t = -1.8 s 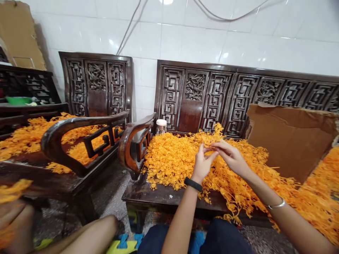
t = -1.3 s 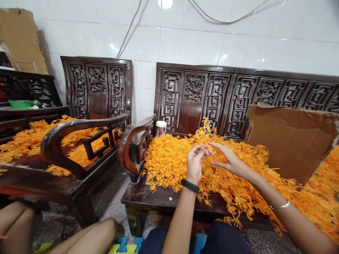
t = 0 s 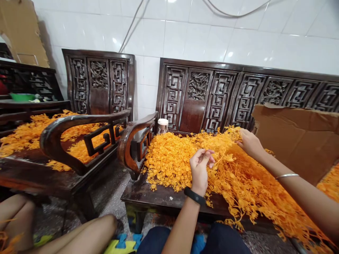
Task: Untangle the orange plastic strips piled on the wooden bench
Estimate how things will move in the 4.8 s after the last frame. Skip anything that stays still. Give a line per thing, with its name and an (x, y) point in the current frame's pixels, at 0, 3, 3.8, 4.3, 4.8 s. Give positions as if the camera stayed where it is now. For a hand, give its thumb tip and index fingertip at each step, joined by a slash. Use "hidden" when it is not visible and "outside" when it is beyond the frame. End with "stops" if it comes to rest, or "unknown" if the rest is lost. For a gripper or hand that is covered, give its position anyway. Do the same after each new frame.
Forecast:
tangled bunch of orange plastic strips: (224, 143) outside (186, 242) (178, 230) (178, 232)
right hand: (237, 140)/(234, 135) (204, 203)/(197, 196) (196, 151)/(196, 146) (183, 180)/(181, 176) (198, 155)/(200, 156)

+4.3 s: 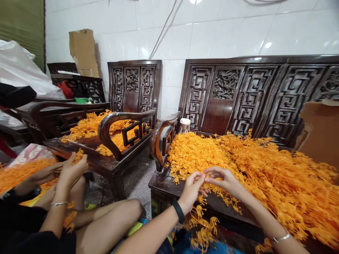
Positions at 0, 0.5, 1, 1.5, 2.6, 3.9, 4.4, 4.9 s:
tangled bunch of orange plastic strips: (202, 222) (203, 224) (202, 219) (204, 223) (201, 216) (209, 218) (210, 214) (208, 211)
left hand: (207, 176)/(206, 179) (210, 179)/(211, 185) (205, 176)/(204, 176) (211, 178)/(209, 180) (207, 175)/(206, 180) (213, 175)/(215, 178) (203, 169)/(204, 164) (205, 172)/(196, 157)
right hand: (209, 177)/(205, 173) (226, 154)/(228, 155) (213, 167)/(208, 161) (220, 168)/(220, 169) (210, 171)/(211, 170) (222, 158)/(220, 161) (215, 163)/(213, 152) (205, 180)/(205, 177)

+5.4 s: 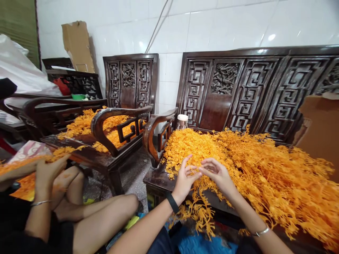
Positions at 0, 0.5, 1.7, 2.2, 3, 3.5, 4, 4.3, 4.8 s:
tangled bunch of orange plastic strips: (199, 206) (201, 203) (198, 205) (201, 217) (202, 202) (203, 196) (192, 206) (191, 208) (194, 198)
left hand: (202, 173)/(191, 156) (203, 165)/(192, 151) (205, 170)/(203, 166) (216, 182)/(220, 191) (201, 176)/(188, 151) (201, 171)/(200, 159) (206, 170)/(205, 177) (197, 168)/(198, 173) (189, 160)/(190, 164)
right hand: (202, 168)/(203, 165) (211, 151)/(212, 154) (206, 164)/(206, 164) (239, 145)/(243, 145) (205, 166)/(202, 165) (204, 166)/(202, 167) (215, 155)/(214, 156) (239, 144)/(239, 140) (202, 166)/(198, 165)

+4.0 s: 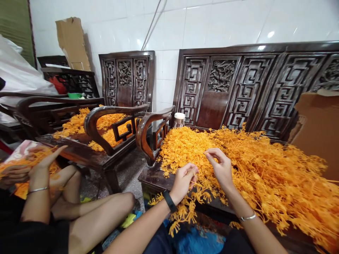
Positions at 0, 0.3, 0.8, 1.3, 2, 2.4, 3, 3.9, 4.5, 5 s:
tangled bunch of orange plastic strips: (184, 205) (184, 206) (187, 197) (187, 203) (189, 201) (189, 194) (188, 208) (195, 222) (192, 199) (193, 200)
left hand: (199, 168)/(199, 176) (190, 167)/(192, 172) (183, 159)/(184, 162) (198, 169)/(197, 171) (194, 167)/(190, 158) (191, 166)/(187, 162) (199, 170)/(199, 174) (200, 171)/(198, 176) (192, 165)/(190, 165) (195, 170)/(193, 169)
right hand: (209, 153)/(208, 155) (232, 142)/(233, 138) (196, 165)/(192, 164) (197, 161)/(199, 164) (210, 150)/(214, 141) (198, 168)/(195, 165) (203, 163)/(204, 165) (235, 144)/(237, 146) (203, 156)/(200, 156) (198, 160)/(200, 156)

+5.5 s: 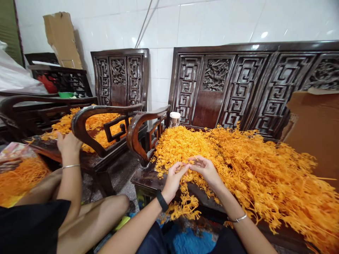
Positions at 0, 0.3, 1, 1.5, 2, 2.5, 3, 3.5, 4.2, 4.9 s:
tangled bunch of orange plastic strips: (185, 202) (187, 202) (188, 199) (191, 203) (190, 194) (189, 194) (194, 207) (185, 186) (177, 211) (179, 210)
left hand: (189, 166)/(189, 169) (192, 168)/(193, 167) (191, 166)/(191, 164) (187, 165)/(188, 167) (190, 167)/(183, 156) (190, 165)/(189, 159) (192, 173)/(191, 166) (177, 161)/(177, 153) (195, 171)/(191, 175) (194, 171)/(189, 180)
right hand: (189, 166)/(190, 161) (192, 161)/(193, 161) (193, 151)/(193, 151) (201, 146)/(203, 137) (191, 169)/(191, 167) (193, 155)/(191, 156) (226, 141)/(227, 137) (198, 153)/(197, 152) (194, 162)/(196, 163) (198, 154)/(199, 155)

